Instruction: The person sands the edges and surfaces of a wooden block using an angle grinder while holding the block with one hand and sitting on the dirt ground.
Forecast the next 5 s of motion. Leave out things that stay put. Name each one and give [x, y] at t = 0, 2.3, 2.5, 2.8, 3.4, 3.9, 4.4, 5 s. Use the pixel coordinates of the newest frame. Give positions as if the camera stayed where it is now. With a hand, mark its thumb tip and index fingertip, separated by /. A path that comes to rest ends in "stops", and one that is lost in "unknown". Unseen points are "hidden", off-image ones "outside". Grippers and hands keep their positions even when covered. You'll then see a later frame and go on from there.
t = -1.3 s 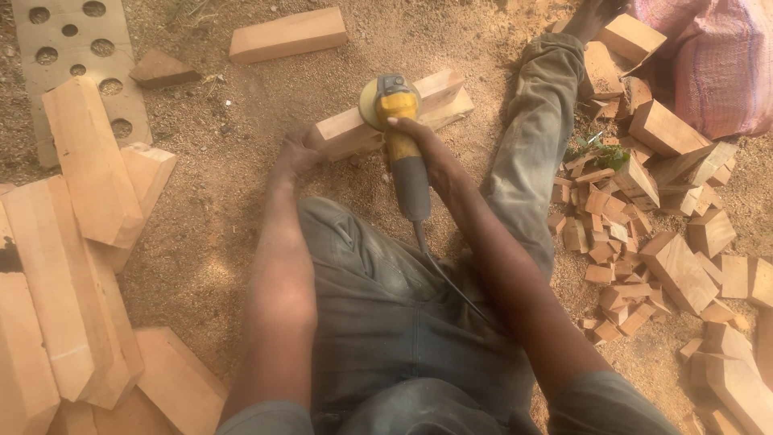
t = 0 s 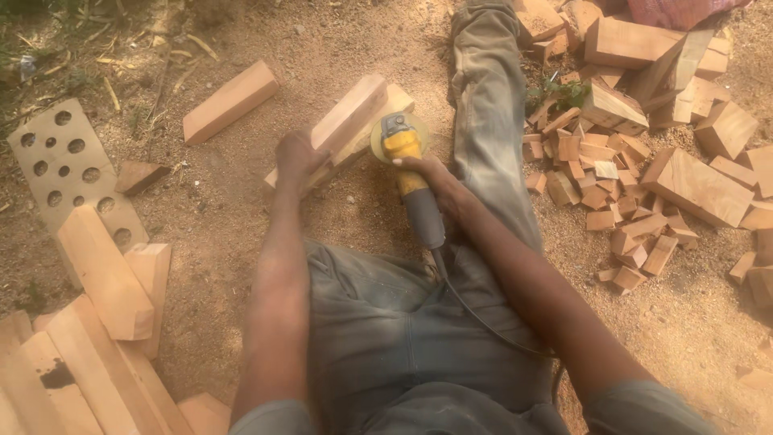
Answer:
yellow and gray angle grinder: [411, 179] hidden [411, 140] [400, 128] [379, 127] [301, 142] [303, 138] [241, 200]
pointed wooden block: [342, 124] hidden hidden hidden [712, 333] stops
pointed wooden block with a dark mark: [66, 399] outside [41, 336] [208, 135] [274, 133] [261, 153] [265, 151] [278, 142]
left hand: [329, 155]/[315, 144] [68, 395]/outside [120, 367]/[44, 404] [229, 206]/[160, 182] [244, 192]/[229, 167] [234, 211]/[221, 187] [237, 213]/[223, 186] [245, 204]/[231, 179]

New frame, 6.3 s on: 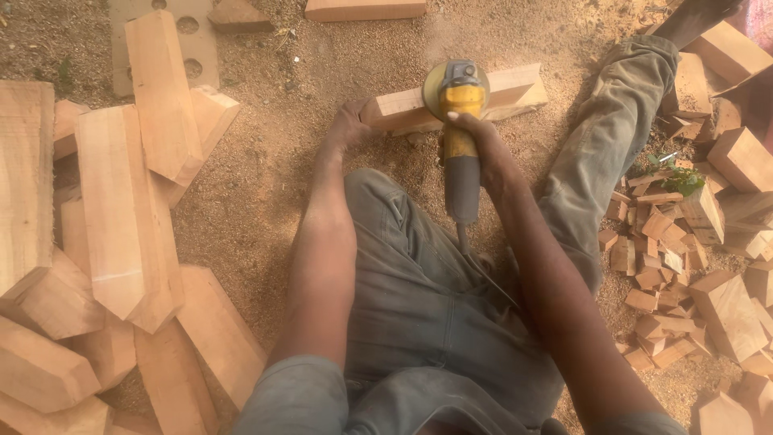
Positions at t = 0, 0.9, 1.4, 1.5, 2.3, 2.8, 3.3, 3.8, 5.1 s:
yellow and gray angle grinder: [460, 138] [524, 116] [570, 131] [580, 123] [496, 112] [494, 95] [480, 110] [465, 126] [491, 118]
pointed wooden block with a dark mark: [452, 99] [442, 101] [450, 82] [455, 80] [431, 99] [420, 95] [430, 92] [422, 99] [427, 107]
left hand: [386, 136]/[381, 106] [380, 135]/[375, 105] [396, 112]/[381, 83] [406, 96]/[388, 79] [356, 74]/[351, 100] [354, 77]/[353, 104] [357, 72]/[355, 99] [359, 76]/[356, 104] [355, 84]/[347, 105]
right hand: [449, 117]/[447, 118] [528, 87]/[515, 94] [584, 102]/[564, 102] [590, 103]/[568, 105] [489, 93]/[483, 97] [483, 76]/[481, 81] [471, 92]/[470, 94] [456, 109]/[459, 111] [488, 94]/[480, 100]

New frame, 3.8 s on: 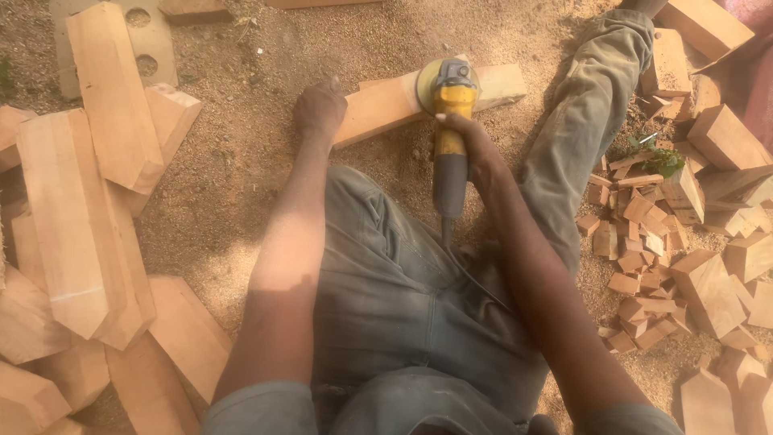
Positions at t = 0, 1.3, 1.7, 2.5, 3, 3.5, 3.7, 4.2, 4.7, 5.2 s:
yellow and gray angle grinder: [452, 135] [480, 126] [579, 142] [555, 128] [472, 113] [499, 124] [474, 131] [505, 133] [542, 120] [477, 128]
pointed wooden block with a dark mark: [406, 100] [411, 108] [420, 89] [452, 87] [439, 81] [444, 84] stops
left hand: [337, 77]/[335, 106] [333, 85]/[325, 107] [375, 110]/[363, 115] [375, 46]/[353, 59] [360, 56]/[356, 72] [361, 56]/[357, 72] [362, 55]/[361, 73] [361, 58]/[358, 74] [364, 57]/[359, 71] [363, 59]/[363, 79]
right hand: [443, 118]/[445, 117] [477, 103]/[468, 106] [585, 124]/[574, 117] [558, 107]/[546, 103] [468, 92]/[465, 95] [494, 101]/[492, 103] [472, 115]/[470, 116] [500, 111]/[496, 113] [537, 98]/[530, 100] [475, 108]/[466, 109]

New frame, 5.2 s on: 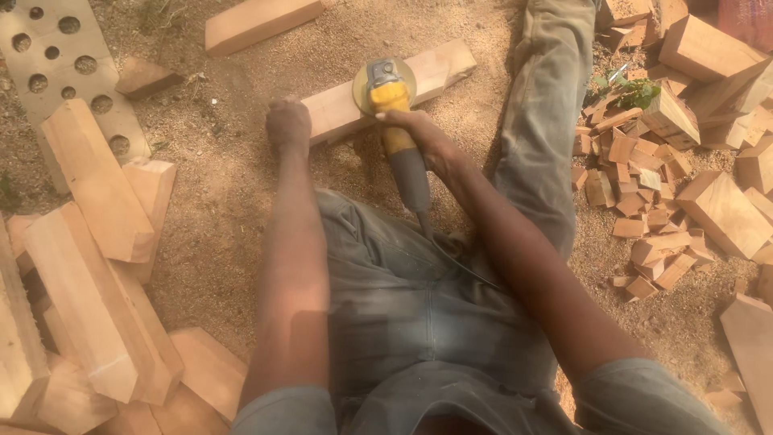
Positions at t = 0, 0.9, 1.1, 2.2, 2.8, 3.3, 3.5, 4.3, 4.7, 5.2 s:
yellow and gray angle grinder: [397, 133] [476, 120] [495, 104] [476, 105] [386, 126] [422, 97] [392, 116] [413, 131] [424, 115] [457, 99]
left hand: [287, 98]/[295, 115] [326, 96]/[295, 89] [359, 146]/[339, 89] [351, 114]/[332, 84] [315, 145]/[302, 102] [315, 148]/[302, 100] [317, 148]/[304, 98] [324, 146]/[300, 97] stops
right hand: [383, 118]/[386, 117] [471, 100]/[468, 96] [493, 83]/[486, 78] [468, 82]/[460, 83] [369, 114]/[377, 112] [406, 81]/[414, 79] [378, 101]/[389, 95] [398, 111]/[404, 111] [407, 103]/[417, 100] [438, 76]/[444, 75]

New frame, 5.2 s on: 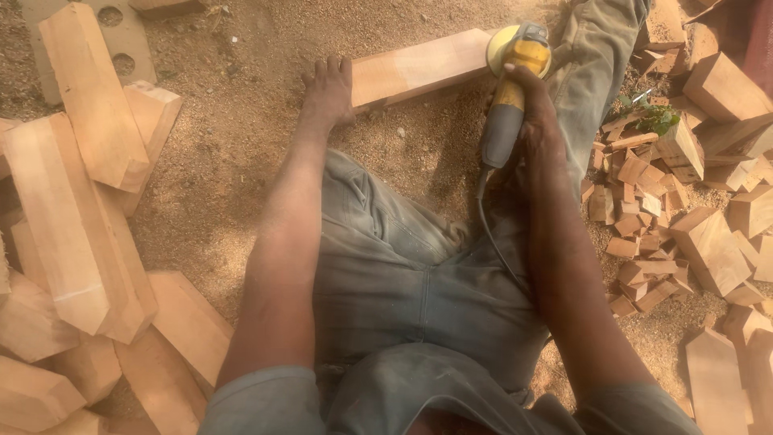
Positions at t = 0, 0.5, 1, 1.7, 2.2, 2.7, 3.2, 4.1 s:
yellow and gray angle grinder: [511, 94] [449, 87] [513, 101] [529, 96] [444, 75] [495, 68] [467, 99] [509, 89]
pointed wooden block with a dark mark: [411, 70] [401, 71] [401, 53] [430, 69] [413, 48] stops
left hand: [357, 117]/[344, 60] [365, 110]/[342, 62] [384, 107]/[329, 62] [384, 110]/[363, 44] [372, 99]/[348, 40] [369, 104]/[347, 46] stops
right hand: [501, 67]/[501, 67] [442, 68]/[441, 71] [514, 78]/[509, 74] [527, 71]/[521, 67] [435, 52]/[434, 57] [488, 40]/[487, 46] [460, 76]/[462, 78] [501, 64]/[500, 64]

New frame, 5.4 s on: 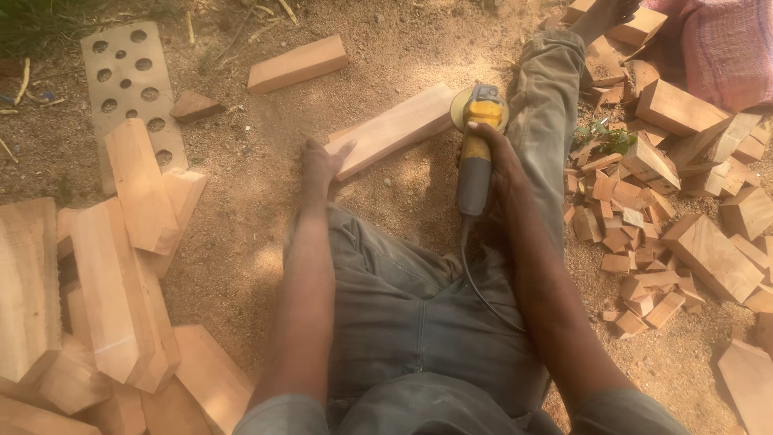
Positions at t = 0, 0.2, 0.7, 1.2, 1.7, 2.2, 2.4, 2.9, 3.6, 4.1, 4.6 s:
yellow and gray angle grinder: [477, 147] [499, 130] [496, 113] [489, 111] [459, 119] [435, 132] [409, 145] [375, 167] [465, 139] [380, 160] [430, 150]
pointed wooden block with a dark mark: [390, 130] [391, 125] [403, 115] [402, 112] [402, 118] [397, 120] [408, 121] [420, 123] [410, 122] [410, 125] [398, 128]
left hand: [359, 148]/[320, 143] [345, 147]/[327, 148] [358, 140]/[334, 123] [352, 147]/[325, 122] [349, 155]/[341, 133] [350, 156]/[341, 133] [357, 147]/[345, 139] [362, 151]/[354, 134] [355, 158]/[348, 141] [357, 152]/[344, 145] [346, 160]/[339, 144]
right hand: [469, 128]/[473, 129] [495, 108]/[491, 110] [494, 91]/[486, 97] [482, 88]/[480, 95] [449, 95]/[454, 104] [420, 111]/[426, 120] [393, 127]/[399, 131] [357, 149]/[362, 152] [455, 117]/[457, 121] [362, 143]/[369, 149] [416, 125]/[418, 137]

